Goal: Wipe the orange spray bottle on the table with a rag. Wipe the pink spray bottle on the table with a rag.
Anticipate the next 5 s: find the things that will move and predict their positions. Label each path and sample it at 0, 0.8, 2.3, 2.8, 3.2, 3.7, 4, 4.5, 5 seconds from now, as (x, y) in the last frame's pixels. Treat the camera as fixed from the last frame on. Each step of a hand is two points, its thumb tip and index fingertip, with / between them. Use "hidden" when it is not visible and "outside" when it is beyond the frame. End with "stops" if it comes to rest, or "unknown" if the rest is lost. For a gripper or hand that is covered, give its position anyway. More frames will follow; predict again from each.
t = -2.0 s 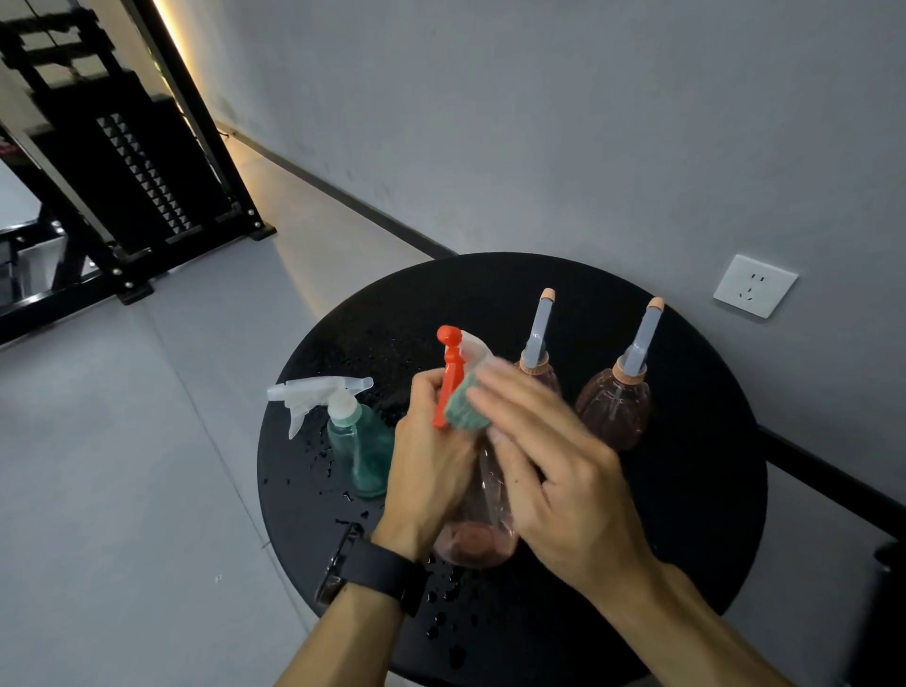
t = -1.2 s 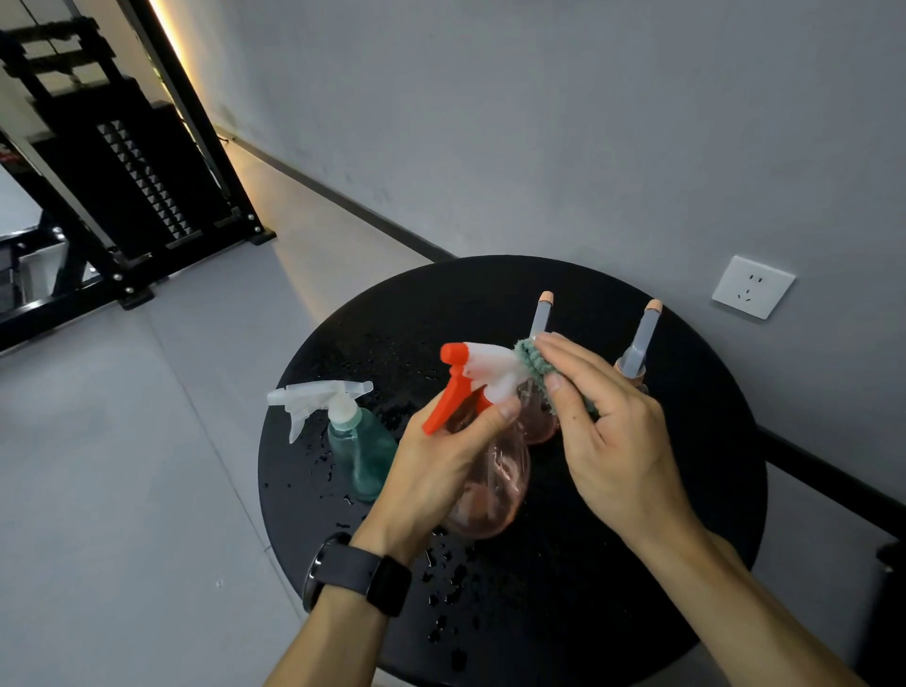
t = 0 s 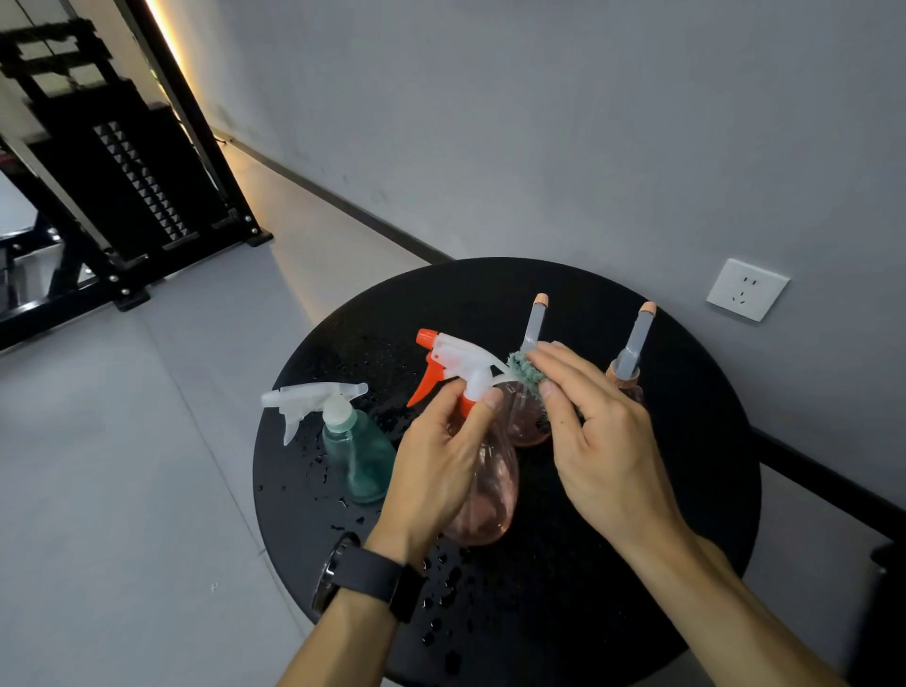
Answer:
spray bottle with white head and orange trigger: (478, 448) (446, 436) (432, 417) stops
green rag: (525, 373) (546, 373) (598, 356) (600, 354) (607, 358) (523, 382) (513, 385) (509, 369) (466, 414)
pink spray bottle with grey head: (525, 401) (525, 401) (525, 401) (537, 392) (535, 405) (519, 424) (516, 423) (505, 431) (464, 404)
left hand: (499, 390)/(481, 432) (463, 390)/(448, 399) (539, 387)/(521, 343) (545, 369)/(539, 350) (549, 332)/(542, 352) (518, 319)/(533, 340) (499, 333)/(525, 355) (498, 350)/(551, 368) (448, 333)/(497, 360)
right hand: (549, 383)/(532, 346) (568, 384)/(552, 348) (619, 367)/(605, 334) (625, 367)/(611, 333) (630, 374)/(614, 338) (549, 396)/(534, 348) (545, 394)/(523, 349) (532, 375)/(508, 333) (494, 439)/(465, 400)

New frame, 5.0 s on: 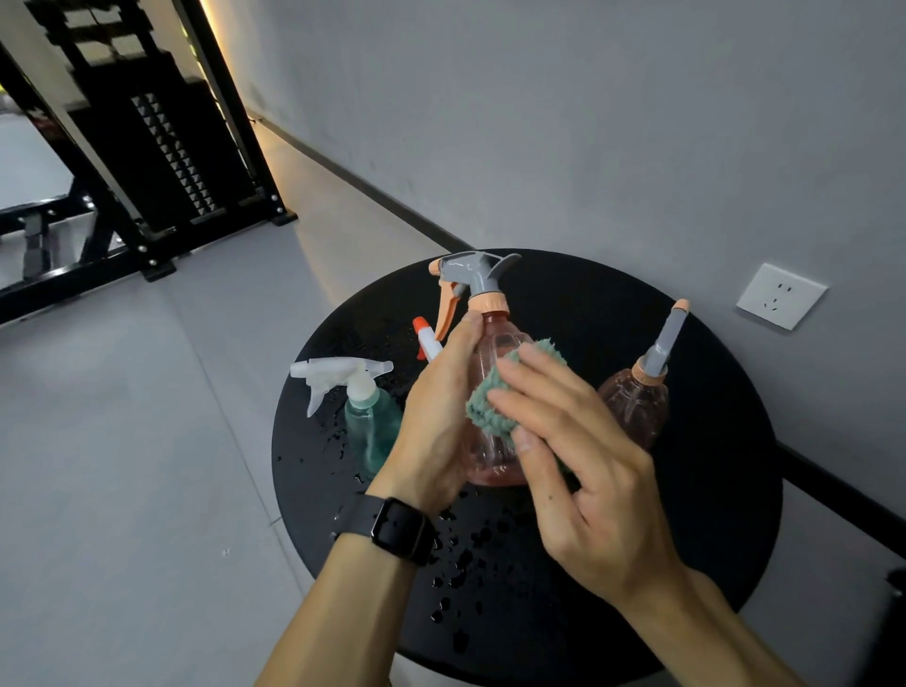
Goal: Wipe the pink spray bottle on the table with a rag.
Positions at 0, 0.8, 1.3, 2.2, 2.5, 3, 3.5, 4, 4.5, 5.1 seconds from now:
green rag: (498, 394) (498, 371) (498, 394) (495, 393) (499, 378) (530, 355) (507, 375) (546, 344) (498, 377) (555, 340)
pink spray bottle with grey head: (494, 385) (511, 414) (488, 368) (476, 363) (497, 367) (513, 373) (501, 354) (536, 374) (484, 334) (535, 353)
left hand: (482, 314)/(528, 345) (503, 332)/(532, 353) (444, 316)/(512, 344) (430, 312)/(517, 342) (456, 317)/(520, 340) (488, 323)/(547, 344) (469, 319)/(538, 334) (513, 332)/(569, 350) (446, 304)/(526, 327) (517, 334)/(560, 341)
right hand: (525, 421)/(498, 381) (526, 378)/(503, 340) (526, 416)/(505, 367) (522, 416)/(504, 364) (526, 403)/(510, 348) (554, 371)/(537, 320) (534, 397)/(523, 340) (571, 362)/(556, 309) (525, 401)/(517, 347) (575, 353)/(568, 297)

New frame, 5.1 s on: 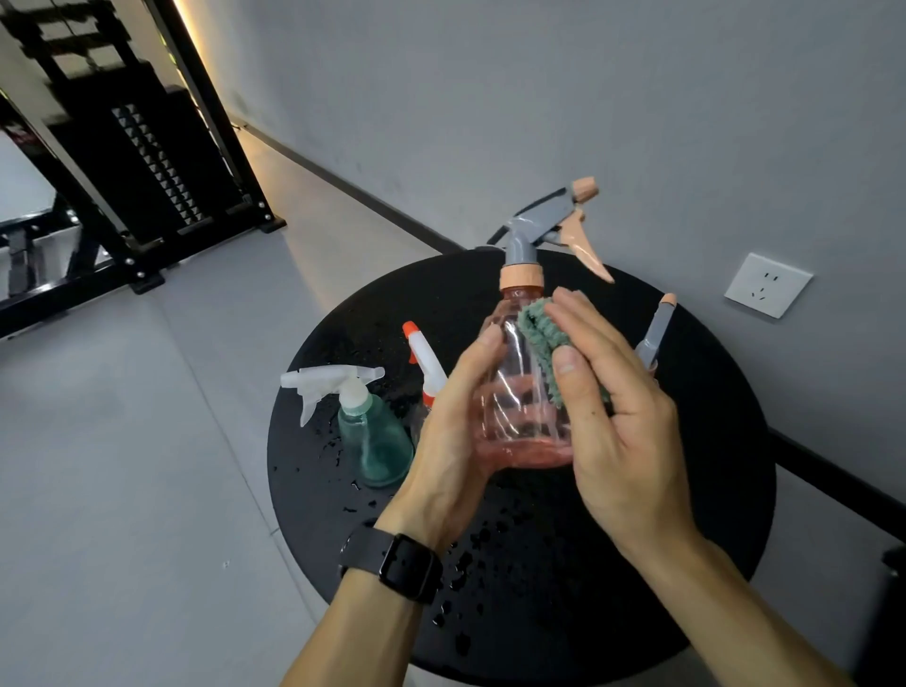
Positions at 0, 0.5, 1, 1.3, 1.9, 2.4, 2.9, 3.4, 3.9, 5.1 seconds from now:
green rag: (542, 341) (499, 377) (543, 339) (526, 359) (509, 350) (496, 379) (526, 350) (529, 360) (547, 350) (541, 344)
pink spray bottle with grey head: (524, 354) (471, 325) (523, 354) (493, 341) (519, 365) (486, 348) (520, 381) (501, 365) (535, 386) (533, 368)
left hand: (504, 336)/(548, 340) (448, 308)/(506, 323) (511, 332)/(555, 351) (478, 320)/(518, 334) (496, 352)/(541, 375) (462, 306)/(519, 336) (499, 346)/(541, 380) (489, 329)/(525, 337) (513, 339)/(560, 354) (518, 333)/(558, 337)
right hand: (562, 354)/(553, 297) (526, 400)/(514, 346) (563, 350)/(554, 297) (543, 377)/(538, 324) (542, 370)/(526, 317) (521, 402)/(513, 344) (553, 369)/(540, 317) (553, 375)/(544, 319) (571, 366)/(554, 316) (565, 361)/(553, 307)

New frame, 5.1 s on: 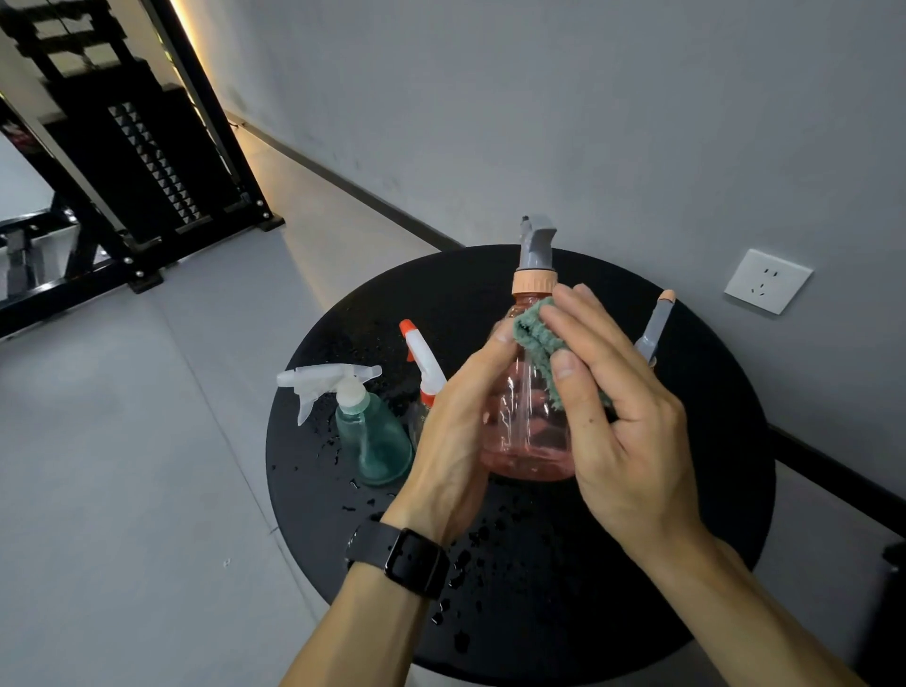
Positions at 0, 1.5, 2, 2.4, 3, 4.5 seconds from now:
green rag: (538, 341) (501, 355) (515, 342) (520, 350) (580, 332) (493, 368)
pink spray bottle with grey head: (529, 365) (459, 335) (493, 355) (493, 350) (453, 334) (467, 318)
left hand: (514, 331)/(556, 335) (431, 295)/(503, 306) (471, 324)/(532, 350) (483, 316)/(520, 328) (400, 279)/(463, 285) (414, 279)/(501, 280)
right hand: (562, 358)/(549, 305) (528, 372)/(516, 315) (543, 359)/(526, 307) (544, 363)/(535, 305) (590, 346)/(606, 284) (492, 401)/(516, 336)

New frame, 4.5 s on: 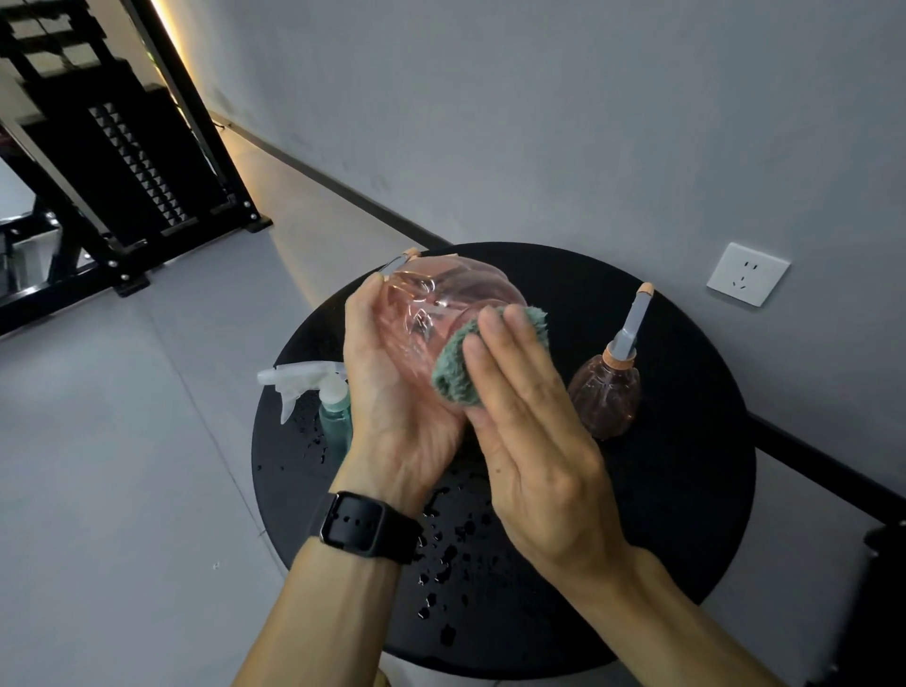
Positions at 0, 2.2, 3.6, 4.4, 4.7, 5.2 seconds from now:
green rag: (467, 360) (462, 342) (551, 295) (520, 325) (525, 323) (548, 305)
pink spray bottle with grey head: (443, 312) (489, 395) (524, 438) (506, 421) (508, 417) (488, 420)
left hand: (389, 274)/(475, 273) (503, 390)/(526, 371) (570, 376)/(546, 384) (513, 350)/(495, 344) (511, 346)/(507, 332) (468, 331)/(498, 346)
right hand: (467, 393)/(488, 327) (490, 361)/(460, 318) (574, 316)/(563, 266) (537, 354)/(531, 302) (541, 350)/(535, 295) (571, 322)/(563, 270)

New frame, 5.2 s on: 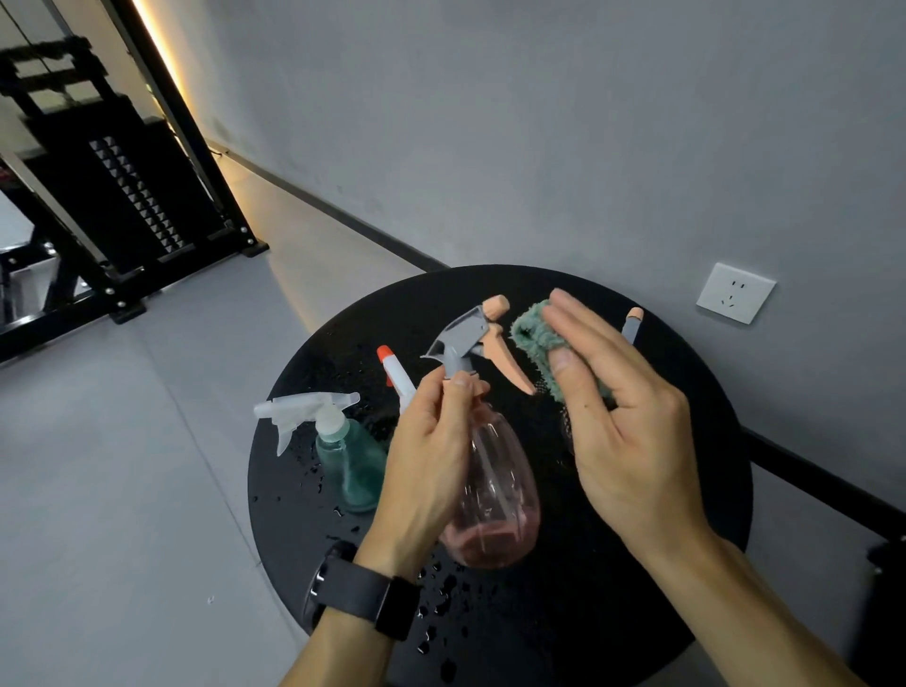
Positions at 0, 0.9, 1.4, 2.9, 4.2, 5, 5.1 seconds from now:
green rag: (538, 339) (541, 363) (488, 352) (590, 352) (619, 350) (735, 361) (737, 362)
pink spray bottle with grey head: (483, 450) (478, 432) (528, 495) (544, 450) (512, 423) stops
left hand: (461, 363)/(491, 377) (483, 350)/(476, 345) (539, 396)/(567, 381) (543, 378)/(543, 369) (505, 399)/(500, 366) (647, 407)/(624, 361) (638, 400)/(609, 362)
right hand: (560, 355)/(551, 305) (549, 365)/(543, 317) (514, 372)/(505, 317) (607, 370)/(598, 323) (638, 364)/(627, 323) (754, 360)/(746, 320) (757, 364)/(749, 322)

